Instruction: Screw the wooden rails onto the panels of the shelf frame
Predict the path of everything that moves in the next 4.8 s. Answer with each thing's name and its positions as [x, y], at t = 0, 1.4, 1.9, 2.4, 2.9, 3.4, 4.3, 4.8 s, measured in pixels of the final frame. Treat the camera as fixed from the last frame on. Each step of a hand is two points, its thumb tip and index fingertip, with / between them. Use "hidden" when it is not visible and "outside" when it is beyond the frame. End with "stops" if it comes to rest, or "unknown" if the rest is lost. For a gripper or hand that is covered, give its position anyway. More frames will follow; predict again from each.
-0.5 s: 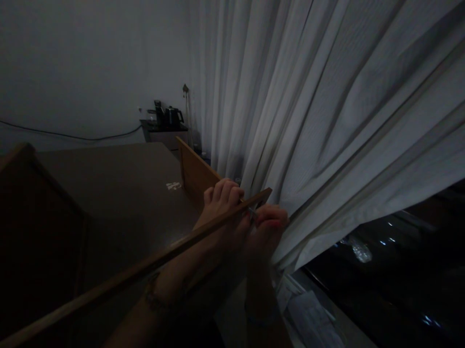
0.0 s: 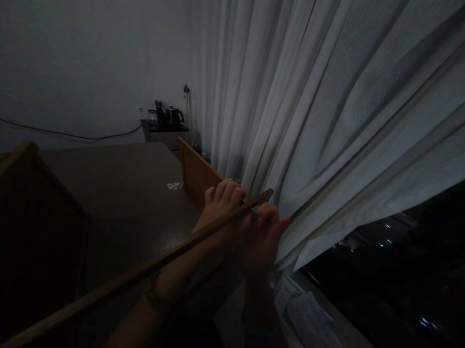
right hand: [288, 221]/[259, 228] [267, 229]/[265, 227] [283, 224]/[263, 227] [275, 227]/[258, 215] [274, 228]/[263, 231] [275, 231]/[273, 222] [279, 228]/[261, 217] [274, 227]/[271, 226]

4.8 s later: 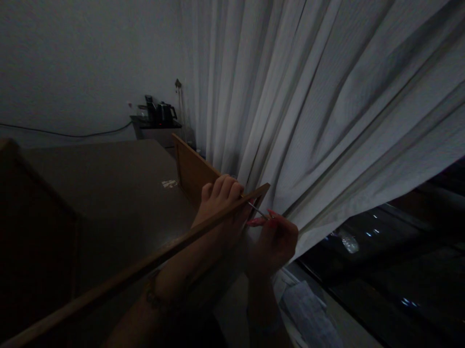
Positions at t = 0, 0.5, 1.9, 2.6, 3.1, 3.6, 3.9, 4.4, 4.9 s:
left hand: [250, 201]/[245, 197] [250, 201]/[244, 197] [245, 206]/[243, 196] stops
right hand: [271, 220]/[268, 219] [278, 215]/[263, 227] [278, 217]/[257, 224] [283, 216]/[259, 224] [272, 217]/[263, 205] [270, 218]/[261, 216] [265, 219]/[258, 215] [272, 222]/[256, 224] [268, 222]/[269, 214]

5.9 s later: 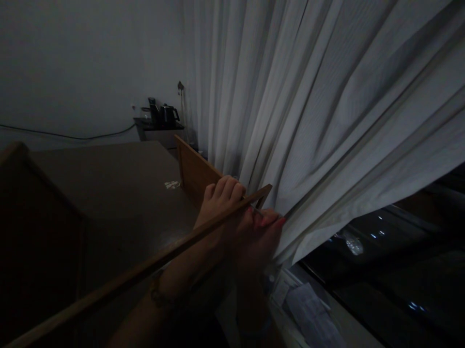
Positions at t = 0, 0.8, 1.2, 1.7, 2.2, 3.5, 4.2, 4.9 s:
wooden shelf frame with three panels: [37, 235] [35, 238] [36, 238] [35, 237] [35, 237] [33, 239] [10, 249] outside
left hand: [246, 207]/[244, 198] [246, 206]/[245, 199] [246, 207]/[245, 198] [246, 206]/[245, 199] [246, 207]/[245, 198] [250, 200]/[244, 198] [256, 200]/[248, 203] [252, 223]/[223, 184]
right hand: [281, 221]/[258, 229] [278, 218]/[266, 220] [286, 218]/[265, 226] [275, 220]/[265, 216] [266, 227]/[260, 216] [293, 216]/[274, 224] [296, 225]/[274, 235] [304, 268]/[275, 276]

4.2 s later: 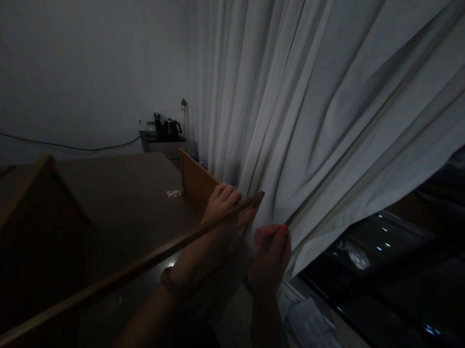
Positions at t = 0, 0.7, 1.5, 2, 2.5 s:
wooden shelf frame with three panels: [47, 240] [16, 280] [12, 284] outside outside
left hand: [250, 205]/[243, 208] [246, 226]/[221, 191] unknown
right hand: [284, 226]/[266, 236] [290, 264]/[266, 273] unknown

